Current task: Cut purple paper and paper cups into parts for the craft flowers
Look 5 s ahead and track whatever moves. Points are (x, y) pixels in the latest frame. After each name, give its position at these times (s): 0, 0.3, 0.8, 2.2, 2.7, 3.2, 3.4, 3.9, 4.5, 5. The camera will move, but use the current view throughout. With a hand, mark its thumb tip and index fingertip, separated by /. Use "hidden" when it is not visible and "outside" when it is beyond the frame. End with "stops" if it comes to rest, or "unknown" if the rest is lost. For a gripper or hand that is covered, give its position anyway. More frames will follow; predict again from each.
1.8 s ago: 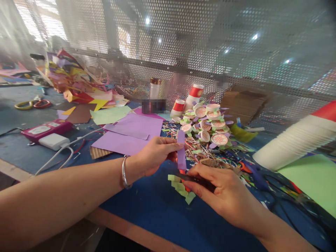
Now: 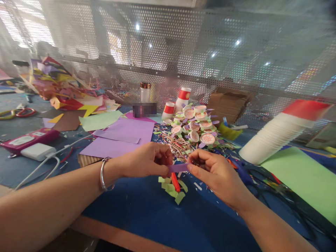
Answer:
purple paper strip: (178, 168) (178, 170) (174, 164) (172, 176) (175, 165) (178, 169) (179, 171) (179, 169) (175, 157) (177, 159)
left hand: (172, 174)/(172, 171) (179, 171)/(175, 185) (183, 158)/(180, 168) (185, 168)/(176, 181) (182, 155)/(181, 161) (184, 159)/(185, 165) (185, 159)/(185, 167) (186, 159)/(184, 169) (178, 159)/(176, 166) (176, 162)/(177, 167)
right hand: (186, 164)/(187, 167) (181, 167)/(186, 171) (189, 153)/(187, 156) (185, 159)/(186, 162) (190, 153)/(187, 160) (187, 154)/(187, 164) (188, 153)/(188, 166) (189, 154)/(194, 170) (186, 159)/(194, 173) (184, 160)/(194, 176)

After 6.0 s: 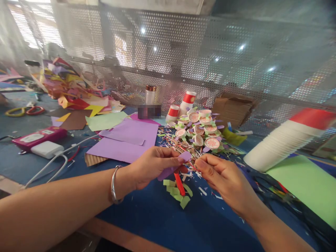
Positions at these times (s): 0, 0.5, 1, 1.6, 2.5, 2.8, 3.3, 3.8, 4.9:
purple paper strip: (175, 166) (178, 177) (169, 163) (163, 174) (158, 201) (159, 202) (159, 201) (159, 197) (153, 196)
small dark thread snips: hidden (203, 165) (195, 167) hidden hidden hidden hidden (198, 176) (198, 176)
orange marker pen: (178, 181) (178, 181) (178, 181) (178, 181) (191, 171) (186, 171) (171, 180) (168, 178) hidden
left hand: (188, 160)/(185, 167) (194, 169)/(186, 181) (181, 156)/(175, 159) (170, 165)/(165, 160) (144, 198)/(152, 197) (145, 209)/(152, 201) (152, 224)/(149, 203) (156, 210)/(149, 208) (147, 208)/(147, 213)
right hand: (197, 160)/(200, 175) (189, 164)/(191, 166) (187, 169)/(192, 171) (190, 175)/(188, 169) (188, 173)/(182, 167) (182, 174)/(180, 172) (173, 191)/(160, 180) (174, 187)/(159, 181) unknown

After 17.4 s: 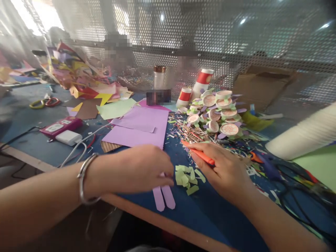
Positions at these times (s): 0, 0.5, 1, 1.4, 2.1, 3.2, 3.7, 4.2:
purple paper strip: (167, 192) (167, 192) (159, 185) (159, 184) (200, 144) (195, 152) stops
purple paper strip: (158, 195) (158, 195) (156, 189) (154, 180) (197, 146) (194, 155) stops
orange marker pen: (198, 153) (215, 154) (197, 170) stops
left hand: (171, 180)/(165, 181) (157, 185)/(169, 180) (154, 183)/(156, 185) (155, 182)/(155, 180) (207, 155)/(208, 154) (204, 143)/(202, 152) (201, 153)/(199, 156) (203, 143)/(200, 152)
right hand: (196, 155)/(187, 147) (201, 151)/(192, 142) (191, 157)/(183, 146) (191, 157)/(185, 149) (216, 138)/(206, 131) (213, 137)/(206, 135) (215, 136)/(209, 136) (222, 138)/(218, 138)

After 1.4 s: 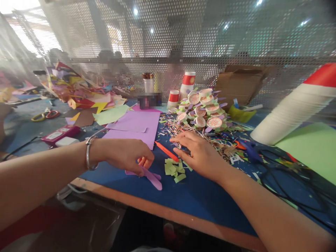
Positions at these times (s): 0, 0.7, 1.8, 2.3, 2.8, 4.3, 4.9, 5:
purple paper strip: (151, 178) (185, 137) (181, 144) (181, 143) (181, 143) (186, 141) (186, 145) (186, 145)
purple paper strip: (147, 174) (183, 139) (181, 147) (179, 146) (180, 145) (182, 140) (185, 146) (185, 146)
left hand: (144, 172)/(145, 171) (188, 143)/(188, 143) (181, 133)/(182, 141) (179, 141)/(179, 144) (180, 133)/(180, 141) (184, 140)/(181, 134) (186, 148)/(182, 137) (186, 149)/(182, 137)
right hand: (176, 148)/(170, 142) (193, 127)/(185, 123) (190, 128)/(186, 127) (191, 127)/(188, 127) (196, 127)/(193, 127) (193, 125)/(196, 129) (188, 129)/(193, 130) (188, 129)/(193, 129)

